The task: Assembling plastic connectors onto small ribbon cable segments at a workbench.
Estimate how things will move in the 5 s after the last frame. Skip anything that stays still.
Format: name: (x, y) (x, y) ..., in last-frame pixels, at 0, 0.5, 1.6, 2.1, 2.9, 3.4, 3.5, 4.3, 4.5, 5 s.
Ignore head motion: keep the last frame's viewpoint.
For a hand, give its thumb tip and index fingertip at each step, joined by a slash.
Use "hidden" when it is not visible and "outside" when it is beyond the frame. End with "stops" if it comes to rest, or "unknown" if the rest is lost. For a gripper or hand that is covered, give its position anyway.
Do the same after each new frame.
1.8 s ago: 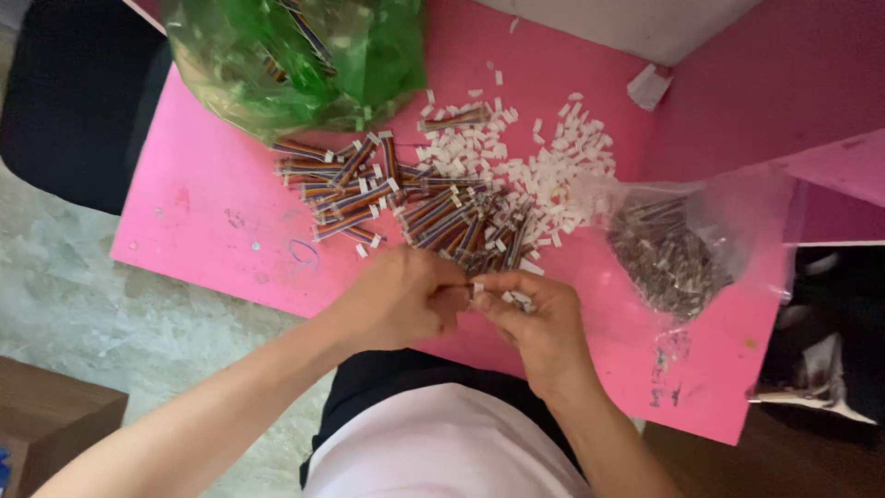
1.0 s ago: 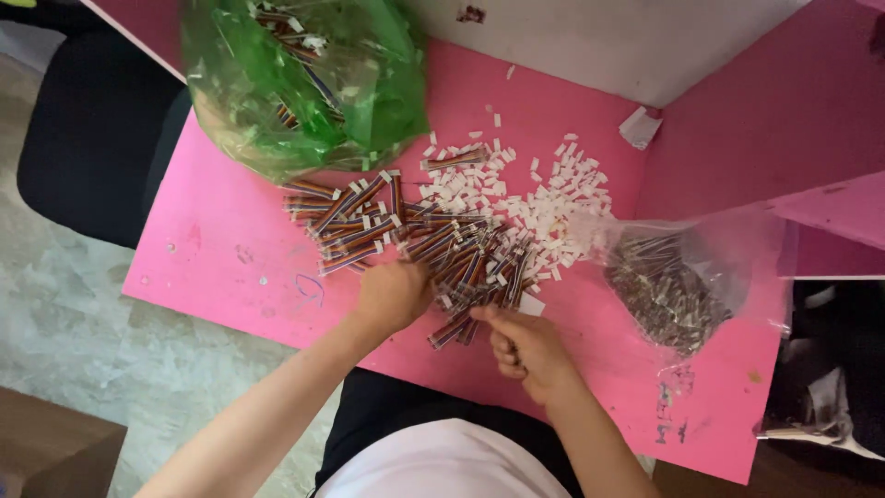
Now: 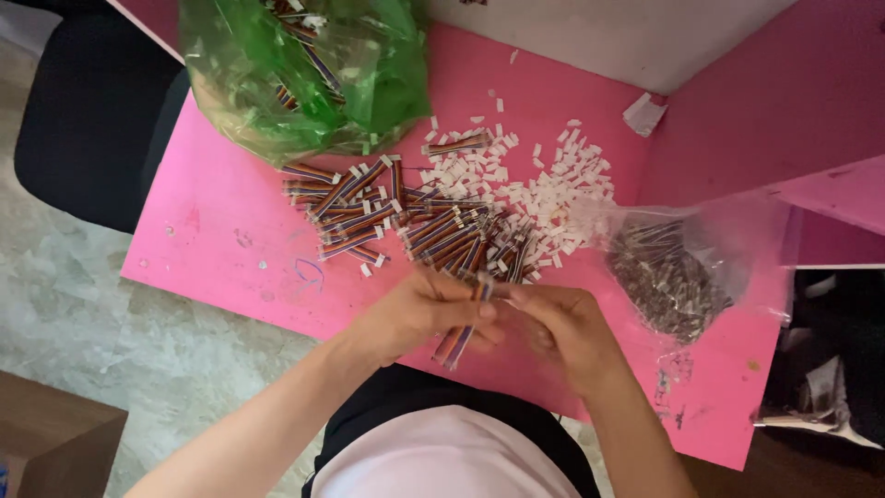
multicolored ribbon cable segment: (463, 325) (445, 326) (426, 348) (446, 334) (449, 311) (452, 304) (447, 309) hidden hidden hidden
multicolored ribbon cable segment: hidden hidden hidden hidden hidden hidden hidden (466, 321) (464, 284) (466, 335)
handful of white plastic connectors: hidden (531, 331) hidden (528, 327) (521, 318) (511, 313) (508, 318) hidden hidden hidden
white plastic connector: hidden (508, 304) (485, 334) (480, 328) (479, 309) (474, 305) (470, 310) hidden hidden hidden
left hand: (483, 306)/(495, 315) (468, 301)/(481, 316) (462, 341)/(464, 355) (466, 336)/(459, 350) (462, 320)/(458, 328) (455, 317)/(446, 314) (451, 313)/(447, 309) (451, 329)/(445, 330) (463, 312)/(470, 304) (480, 311)/(494, 318)
right hand: (514, 307)/(496, 307) (523, 302)/(495, 290) (499, 337)/(486, 326) (488, 334)/(481, 322) (484, 314)/(482, 305) (478, 314)/(473, 307) (479, 311)/(472, 304) (470, 343)/(476, 365) (469, 333)/(466, 345) (501, 296)/(480, 296)

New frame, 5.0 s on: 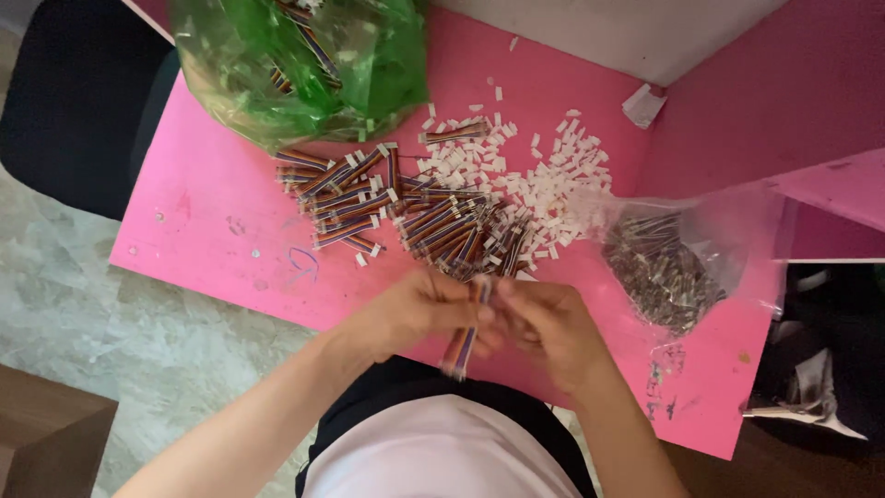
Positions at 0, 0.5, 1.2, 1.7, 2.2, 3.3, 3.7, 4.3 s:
multicolored ribbon cable segment: (467, 329) (443, 321) (439, 346) (427, 344) (429, 340) (449, 314) (449, 304) (451, 303)
handful of white plastic connectors: hidden (520, 321) (507, 338) (532, 347) (530, 351) (519, 324) (520, 320) (515, 313)
left hand: (482, 305)/(496, 313) (470, 290)/(487, 302) (466, 323)/(484, 326) (465, 332)/(468, 346) (463, 330)/(460, 341) (459, 321)/(452, 332) (447, 320)/(449, 323) (448, 309)/(443, 303)
right hand: (503, 290)/(481, 290) (516, 291)/(489, 272) (498, 307)/(474, 295) (512, 321)/(494, 310) (501, 323)/(485, 312) (478, 322)/(476, 311) (477, 320)/(475, 309) (487, 312)/(480, 301)

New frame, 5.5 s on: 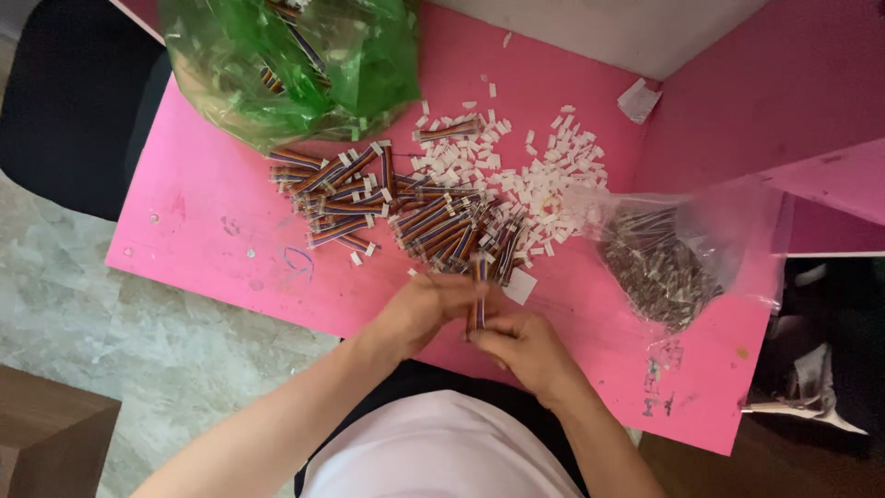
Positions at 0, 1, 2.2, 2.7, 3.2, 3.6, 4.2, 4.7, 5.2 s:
multicolored ribbon cable segment: (478, 297) (459, 330) (449, 334) (429, 343) (427, 343) (427, 341) (424, 340) (424, 341) (441, 328)
handful of white plastic connectors: hidden (532, 332) hidden hidden hidden hidden hidden (532, 355) (531, 350)
white plastic connector: hidden (502, 320) (494, 327) (492, 330) (491, 333) (489, 331) (488, 331) (489, 332) (489, 323)
left hand: (482, 291)/(494, 297) (482, 328)/(496, 334) (476, 339)/(486, 344) (469, 335)/(470, 349) (469, 335)/(466, 352) (468, 336)/(466, 349) (464, 335)/(466, 349) (467, 333)/(464, 349) (468, 329)/(466, 342)
right hand: (476, 338)/(476, 350) (521, 303)/(505, 294) (507, 333)/(495, 324) (509, 329)/(496, 323) (510, 334)/(498, 325) (509, 330)/(496, 321) (508, 333)/(495, 323) (509, 331)/(495, 323) (506, 326)/(493, 317)

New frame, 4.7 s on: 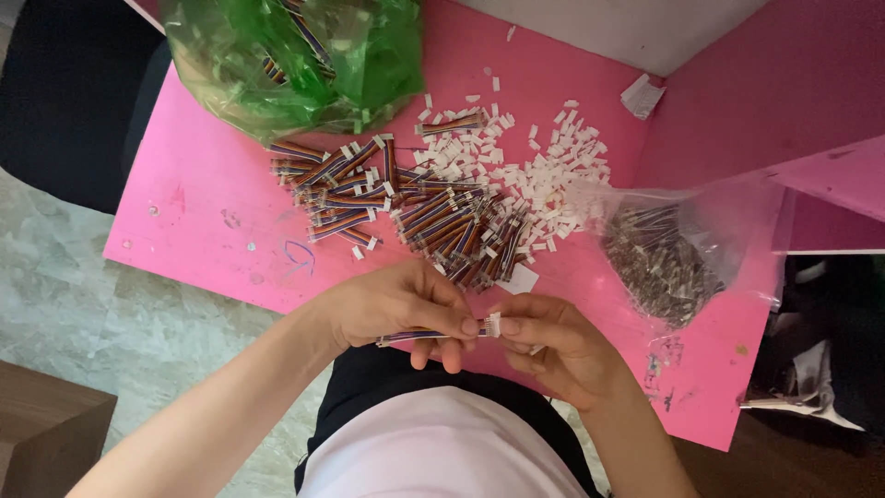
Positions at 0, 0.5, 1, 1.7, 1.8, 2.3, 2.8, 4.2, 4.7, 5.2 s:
multicolored ribbon cable segment: (430, 333) (446, 320) (463, 309) (462, 304) (459, 301) (454, 307) (454, 292) (368, 153) stops
multicolored ribbon cable segment: hidden hidden hidden hidden hidden hidden hidden (463, 286) (466, 334) (435, 323)
handful of white plastic connectors: (535, 349) (534, 344) (538, 321) (533, 319) (532, 320) (525, 322) hidden hidden hidden (517, 305)
white plastic connector: (494, 325) (493, 316) (490, 310) (488, 306) (485, 309) (480, 310) (480, 296) (397, 134) stops
left hand: (471, 326)/(468, 343) (472, 323)/(470, 336) (467, 320)/(464, 320) (465, 319)/(461, 319) (463, 315)/(459, 321) (461, 318)/(461, 314) (453, 296)/(454, 297) (456, 254)/(475, 258) (498, 312)/(508, 316) (467, 291)/(485, 304)
right hand: (513, 324)/(499, 317) (509, 319)/(496, 310) (494, 321)/(492, 311) (494, 319)/(490, 304) (488, 320)/(485, 305) (480, 317)/(479, 305) (494, 302)/(481, 293) (495, 318)/(484, 318) (501, 279)/(488, 283) (518, 297)/(495, 279)

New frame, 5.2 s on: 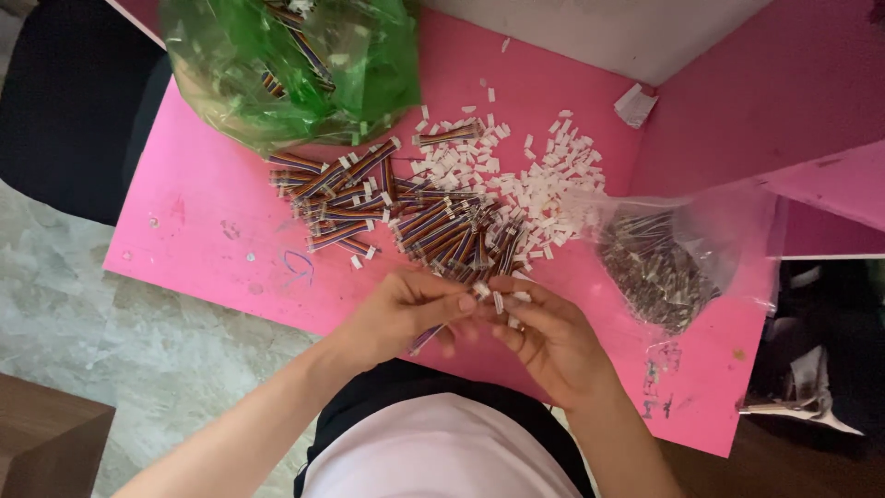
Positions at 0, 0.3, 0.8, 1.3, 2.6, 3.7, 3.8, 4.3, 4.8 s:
multicolored ribbon cable segment: (436, 328) (439, 337) (427, 346) (430, 343) hidden (337, 160) stops
multicolored ribbon cable segment: hidden hidden hidden hidden hidden (505, 277) (506, 273) (497, 316) (486, 326)
handful of white plastic connectors: (516, 310) (519, 312) (514, 347) (513, 349) hidden (526, 333) hidden hidden hidden
white plastic connector: (498, 302) (486, 319) (490, 329) (485, 328) hidden (369, 157) stops
left hand: (466, 296)/(485, 309) (468, 329)/(476, 339) (468, 336)/(467, 354) (468, 336)/(465, 351) (389, 237)/(402, 218) (495, 285)/(500, 290) (502, 288)/(509, 291) (510, 293)/(524, 300) (511, 305)/(522, 311)
right hand: (517, 301)/(495, 284) (505, 317)/(487, 301) (510, 327)/(493, 322) (506, 324)/(489, 319) (504, 300)/(496, 299) (516, 309)/(504, 321) (513, 312)/(502, 322) (543, 293)/(527, 304) (528, 280)/(513, 284)

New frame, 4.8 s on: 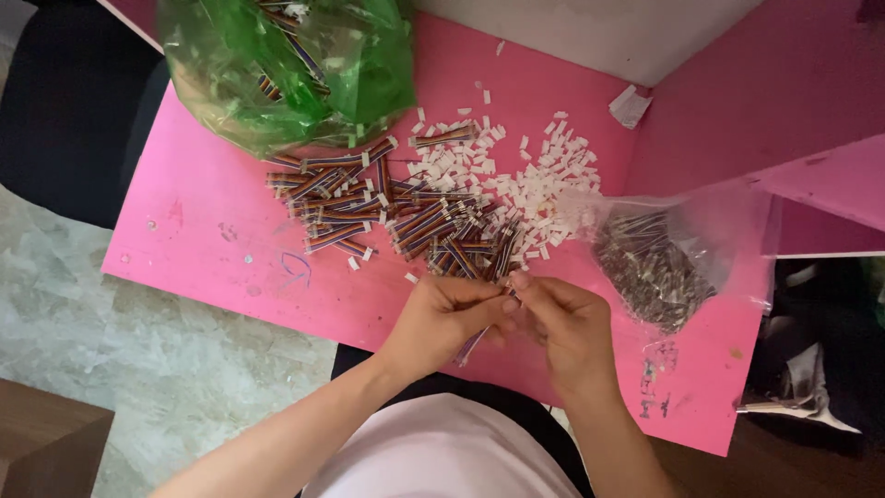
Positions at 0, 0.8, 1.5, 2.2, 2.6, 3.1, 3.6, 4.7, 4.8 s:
multicolored ribbon cable segment: (483, 326) (462, 346) (443, 344) (432, 338) (431, 336) (430, 336) (431, 335) (467, 310) (468, 311)
white plastic connector: hidden (506, 323) (497, 327) (495, 326) (496, 327) (495, 326) (493, 329) (491, 314) (489, 313)
left hand: (507, 305)/(518, 311) (489, 341)/(495, 346) (484, 334)/(484, 343) (476, 341)/(471, 354) (472, 335)/(475, 341) (470, 336)/(473, 346) (473, 335)/(473, 346) (480, 329)/(466, 340) (471, 323)/(466, 327)
right hand: (524, 281)/(509, 285) (522, 304)/(510, 294) (510, 334)/(489, 319) (517, 327)/(495, 314) (512, 329)/(497, 314) (513, 328)/(499, 314) (514, 331)/(497, 316) (495, 321)/(486, 312) (494, 326)/(486, 309)

